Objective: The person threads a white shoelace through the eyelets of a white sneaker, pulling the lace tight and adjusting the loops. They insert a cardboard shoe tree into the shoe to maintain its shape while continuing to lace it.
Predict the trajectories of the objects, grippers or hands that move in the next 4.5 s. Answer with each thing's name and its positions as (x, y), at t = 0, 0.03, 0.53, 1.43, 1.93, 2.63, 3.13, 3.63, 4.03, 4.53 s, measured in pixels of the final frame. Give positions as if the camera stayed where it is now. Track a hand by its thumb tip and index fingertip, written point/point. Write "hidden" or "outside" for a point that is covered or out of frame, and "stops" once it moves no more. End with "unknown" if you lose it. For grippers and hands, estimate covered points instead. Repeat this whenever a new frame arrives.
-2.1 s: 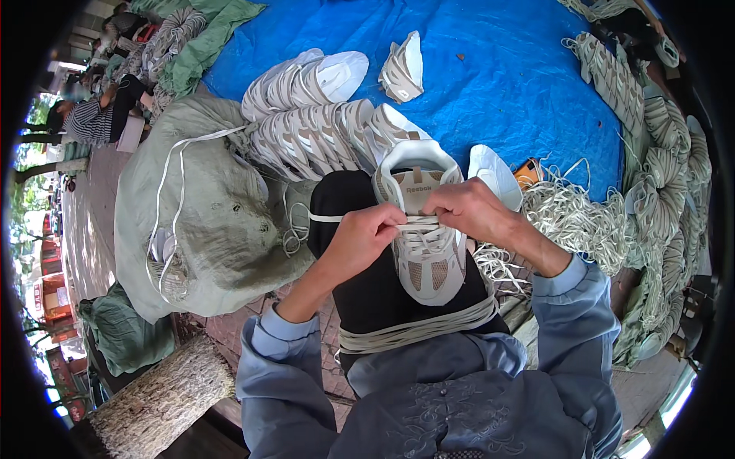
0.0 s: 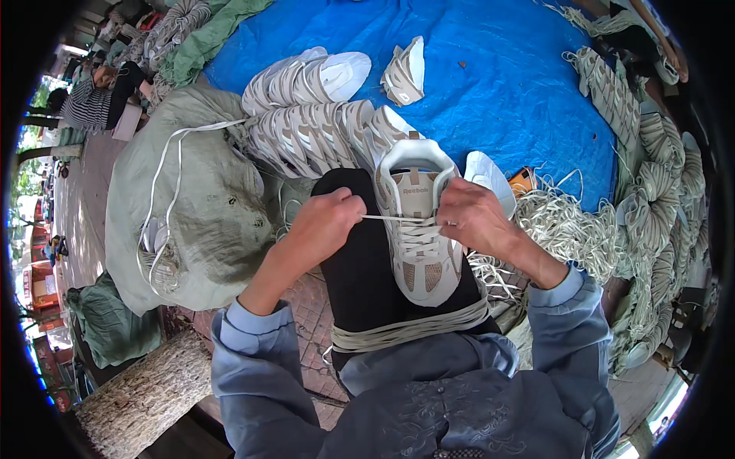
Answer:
white flat shoelace: (415, 225) (415, 224) (412, 224) (431, 208) (412, 216) (419, 231) (420, 226) (425, 230) (418, 235) (418, 237)
left hand: (352, 213)/(353, 210) (345, 214)/(345, 212) (331, 193)/(329, 195) (434, 158)/(439, 143) (353, 114)/(371, 121) (102, 150)/(107, 143) (73, 171)/(76, 163) (431, 193)/(433, 185) (394, 216)/(396, 214) (399, 224)/(402, 223)
right hand: (447, 228)/(454, 223) (445, 226)/(452, 221) (438, 224)/(431, 221) (454, 120)/(457, 113) (468, 158)/(449, 125) unknown

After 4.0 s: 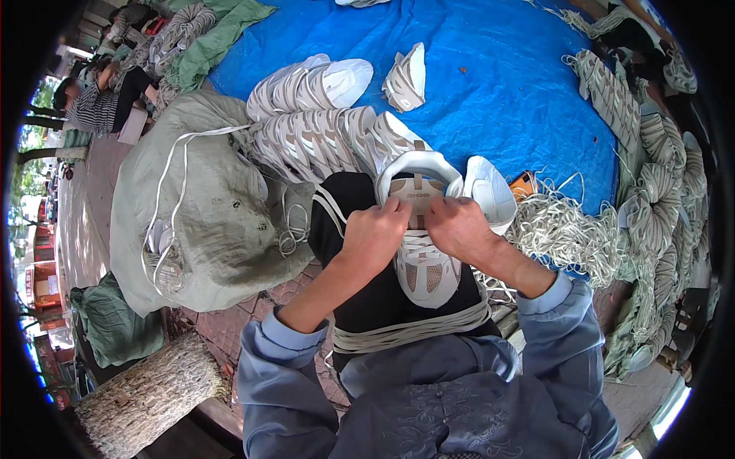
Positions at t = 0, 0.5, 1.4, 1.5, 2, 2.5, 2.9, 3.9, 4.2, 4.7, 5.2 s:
right hand: (435, 225)/(439, 223) (432, 219)/(435, 220) (427, 215)/(420, 215) (429, 215)/(422, 213) (429, 220)/(430, 220) (426, 216)/(425, 218) (421, 216)/(419, 213) (417, 225)/(417, 219) (416, 225)/(416, 218) (413, 228)/(415, 221) (418, 229)/(418, 224)

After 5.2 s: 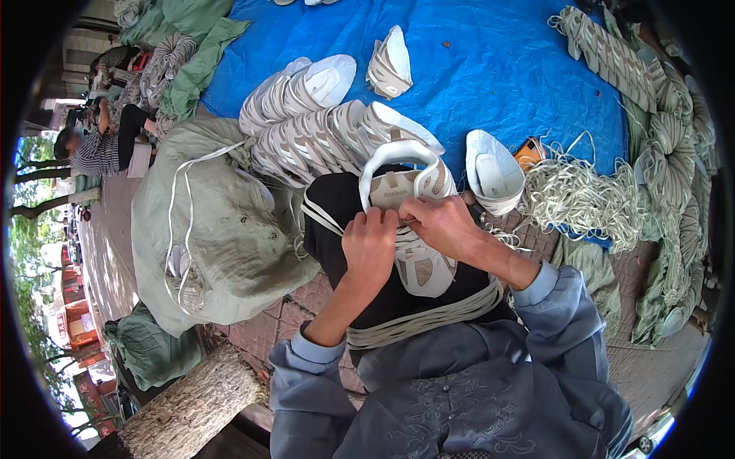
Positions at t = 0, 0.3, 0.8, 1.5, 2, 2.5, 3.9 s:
left hand: (384, 227)/(386, 223) (393, 224)/(395, 217) (398, 221)/(397, 208) (410, 237)/(403, 220) (415, 243)/(415, 227) (444, 255)/(451, 246) (347, 223)/(347, 222)
right hand: (412, 219)/(410, 214) (414, 223)/(412, 216) (429, 200)/(426, 192) (407, 209)/(405, 200) (412, 212)/(408, 198) (435, 215)/(413, 216) (448, 203)/(446, 199)

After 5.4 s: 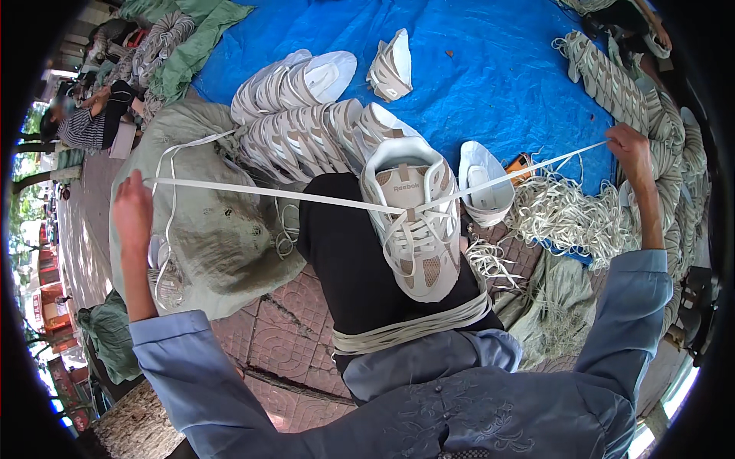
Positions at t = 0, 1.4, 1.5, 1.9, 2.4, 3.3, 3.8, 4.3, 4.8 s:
white flat shoelace: (415, 220) (411, 227) (412, 227) (418, 223) (415, 227) (414, 222) (402, 230) (407, 227) (408, 227)
left hand: (138, 188)/(136, 182) (384, 256)/(379, 237) (402, 258)/(394, 239) (416, 223)/(412, 215) (403, 204)/(406, 203) (387, 214)/(390, 207) (366, 221)/(365, 220) (346, 208)/(345, 205) (361, 219)/(364, 210)
right hand: (613, 143)/(611, 135) (435, 226)/(428, 212) (428, 206)/(421, 198) (431, 203)/(431, 201) (447, 195)/(453, 194) (484, 176)/(474, 172) (421, 223)/(424, 215) (433, 217)/(432, 210) (428, 215)/(434, 214)

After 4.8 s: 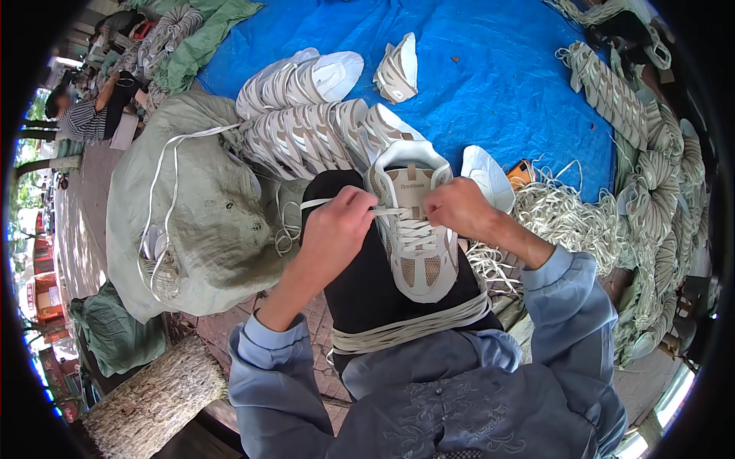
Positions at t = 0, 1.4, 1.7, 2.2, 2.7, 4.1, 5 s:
white flat shoelace: (413, 224) (422, 231) (427, 226) (413, 227) (427, 229) (424, 233) (417, 231)
left hand: (367, 214)/(371, 205) (412, 218)/(417, 210) (416, 222)/(418, 222) (391, 225)/(394, 222) (419, 225)/(424, 219) (424, 236)/(425, 240) (387, 223)/(395, 206)
right hand: (433, 214)/(438, 213) (436, 209)/(434, 203) (437, 213)/(435, 206) (430, 214)/(435, 211) (440, 226)/(442, 222) (436, 231)/(434, 226) (442, 244)/(451, 237)

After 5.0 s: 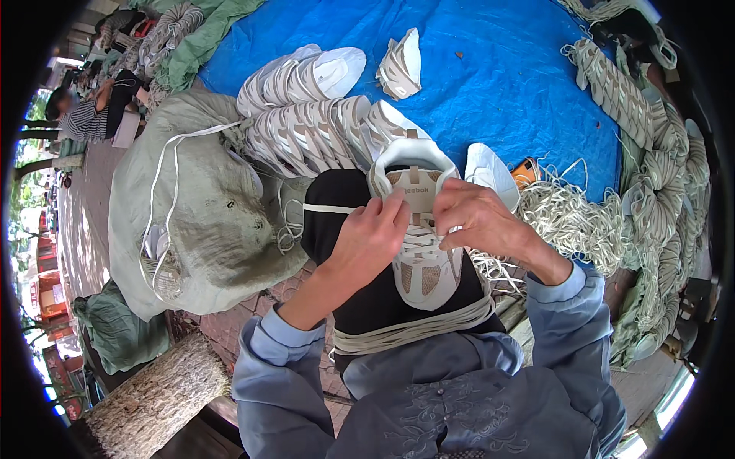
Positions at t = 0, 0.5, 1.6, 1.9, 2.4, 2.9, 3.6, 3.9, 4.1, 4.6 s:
white flat shoelace: (419, 233) (421, 232) (420, 224) (419, 219) (419, 221) (422, 221) (424, 219) (421, 220) stops
left hand: (389, 224)/(397, 208) (400, 221)/(402, 215) (380, 216)/(383, 217) (320, 185)/(320, 185) (317, 212)/(319, 209) (271, 236)/(269, 241) (340, 267)/(346, 262) (343, 199)/(366, 197) (257, 211)/(275, 216) (134, 236)/(138, 227)
right hand: (445, 247)/(453, 240) (440, 231)/(442, 228) (434, 207)/(443, 207) (443, 202)/(446, 194) (440, 208)/(445, 206) (492, 188)/(497, 187) (505, 172)/(500, 166) (545, 155)/(537, 140) (600, 147)/(592, 133) (661, 172)/(659, 164)

